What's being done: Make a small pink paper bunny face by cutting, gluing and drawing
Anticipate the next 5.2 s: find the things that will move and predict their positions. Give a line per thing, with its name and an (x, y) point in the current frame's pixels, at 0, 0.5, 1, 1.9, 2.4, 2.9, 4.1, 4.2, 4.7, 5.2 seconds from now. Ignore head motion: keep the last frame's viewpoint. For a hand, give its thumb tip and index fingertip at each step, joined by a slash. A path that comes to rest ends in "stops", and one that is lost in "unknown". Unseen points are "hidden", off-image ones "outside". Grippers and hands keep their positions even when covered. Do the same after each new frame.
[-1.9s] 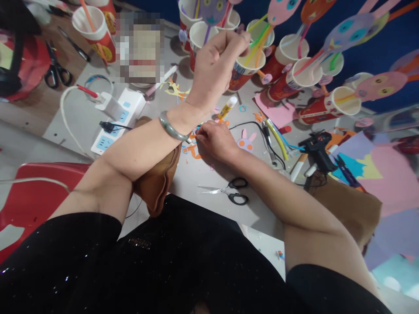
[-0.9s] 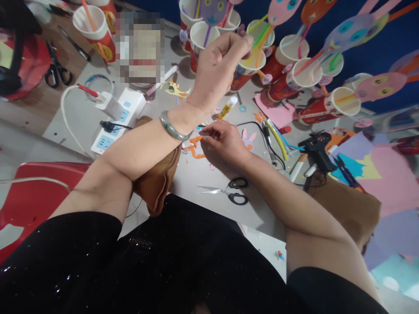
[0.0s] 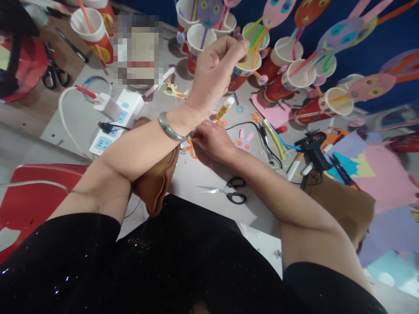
small orange paper piece: (191, 142) (186, 149) (266, 152) (269, 155) (280, 154) (274, 152) (256, 157) (255, 153) (244, 144) (238, 148)
left hand: (259, 37)/(251, 49) (260, 39)/(242, 61) (278, 115)/(262, 126) (263, 158)/(261, 157) (284, 149)/(275, 148) (272, 152)/(270, 153) (250, 159)/(255, 154) (248, 157)/(256, 151) (233, 151)/(229, 154) (228, 157)/(230, 156)
right hand: (196, 138)/(194, 140) (191, 151)/(191, 155) (265, 151)/(273, 151) (264, 159)/(267, 157) (280, 151)/(272, 157) (290, 159)/(286, 163) (254, 156)/(258, 159) (256, 152)/(258, 155) (247, 149)/(248, 151) (243, 149)/(242, 151)

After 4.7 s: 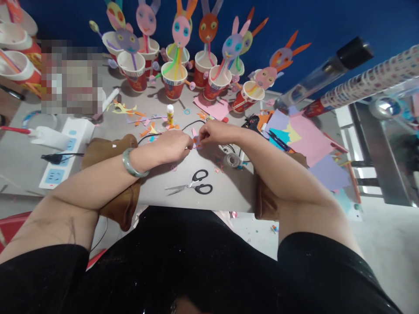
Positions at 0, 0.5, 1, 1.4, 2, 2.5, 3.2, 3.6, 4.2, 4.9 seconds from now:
small orange paper piece: (197, 140) (195, 145) (196, 149) (198, 148) (198, 148) (196, 147) (196, 144) (194, 144) (202, 137) (196, 144)
left hand: (187, 148)/(187, 152) (185, 155)/(189, 154) (184, 156)/(189, 154) (185, 153)/(190, 154) (186, 154)/(189, 155) (182, 153)/(187, 155) (182, 148)/(184, 150) (181, 151)/(184, 152) (198, 145)/(195, 144) (189, 147)/(187, 151)
right hand: (201, 144)/(202, 145) (199, 144)/(198, 147) (215, 153)/(211, 153) (208, 157)/(202, 150) (205, 155)/(203, 153) (218, 148)/(214, 145) (202, 144)/(200, 145) (197, 145)/(197, 144) (200, 135)/(206, 137) (194, 147)/(197, 143)

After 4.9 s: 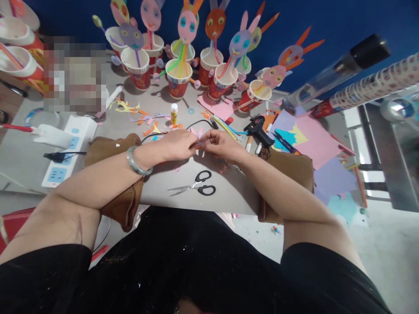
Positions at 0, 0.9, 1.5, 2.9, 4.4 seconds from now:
left hand: (193, 148)/(190, 151) (191, 153)/(195, 152) (189, 155)/(197, 149) (188, 157)/(196, 151) (189, 146)/(190, 146)
right hand: (197, 148)/(201, 144) (201, 145)/(205, 147) (203, 147)/(207, 148) (205, 153)/(203, 151) (201, 144)/(200, 143)

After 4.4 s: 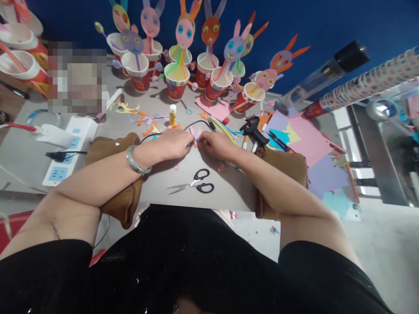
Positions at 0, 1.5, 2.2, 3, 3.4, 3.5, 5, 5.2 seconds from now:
black-handled scissors: (192, 183) (192, 183) (192, 182) (208, 177) (250, 135) (245, 136) (230, 142) (230, 142)
small orange paper piece: (196, 144) (210, 140) (228, 115) (223, 107) (222, 107) (223, 108) (229, 118) (228, 118)
left hand: (188, 145)/(189, 146) (209, 143)/(207, 144) (228, 118)/(227, 115) (221, 107)/(220, 109) (222, 108)/(219, 111) (223, 110)/(220, 112) (231, 117)/(225, 122) (232, 117)/(225, 123)
right hand: (200, 144)/(198, 143) (208, 140)/(214, 143) (203, 187)/(204, 178) (216, 179)/(219, 176) (231, 152)/(233, 152) (229, 151)/(231, 152) (226, 156)/(221, 153) (225, 156)/(221, 153)

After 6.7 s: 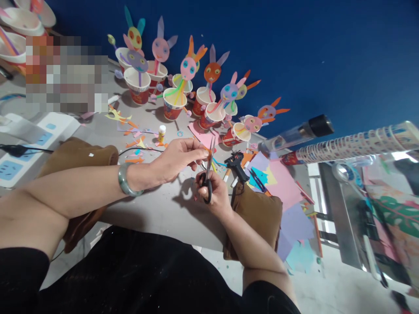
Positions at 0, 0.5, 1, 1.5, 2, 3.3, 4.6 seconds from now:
black-handled scissors: (208, 173) (208, 173) (208, 173) (209, 173) (210, 174) (221, 165) (227, 167)
small orange paper piece: (209, 153) (208, 153) (208, 153) (207, 154) (206, 155) (204, 167) (210, 173)
left hand: (208, 154)/(205, 157) (206, 155)/(204, 159) (205, 154)/(202, 159) (206, 154)/(203, 157) (203, 156)/(204, 157) (200, 167)/(201, 165) (211, 180)/(207, 176)
right hand: (198, 189)/(202, 185) (197, 190)/(203, 186) (198, 191)/(204, 187) (199, 192)/(207, 187) (197, 193)/(210, 187) (211, 178)/(211, 178) (212, 171)/(214, 176)

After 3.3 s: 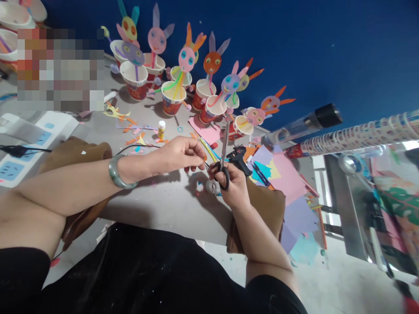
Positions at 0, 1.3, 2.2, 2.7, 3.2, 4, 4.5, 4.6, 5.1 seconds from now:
black-handled scissors: (223, 160) (229, 162) (232, 160) (226, 171) (224, 176) (223, 176) (223, 176) (223, 176) (229, 166)
small orange paper piece: (206, 162) (211, 168) (206, 161) (206, 156) (206, 157) stops
left hand: (202, 163)/(203, 160) (213, 175)/(209, 172) (211, 163)/(204, 164) (205, 154)/(199, 156) (203, 157)/(199, 159) (204, 160)/(200, 160) (204, 162)/(199, 161) (204, 161)/(199, 161) (206, 158)/(201, 161)
right hand: (213, 173)/(213, 174) (214, 166)/(216, 171) (220, 171)/(222, 172) (225, 190)/(231, 182) (222, 193)/(231, 187) (222, 194)/(230, 189) (222, 196)/(229, 190) (222, 195)/(229, 189) (228, 186)/(230, 182)

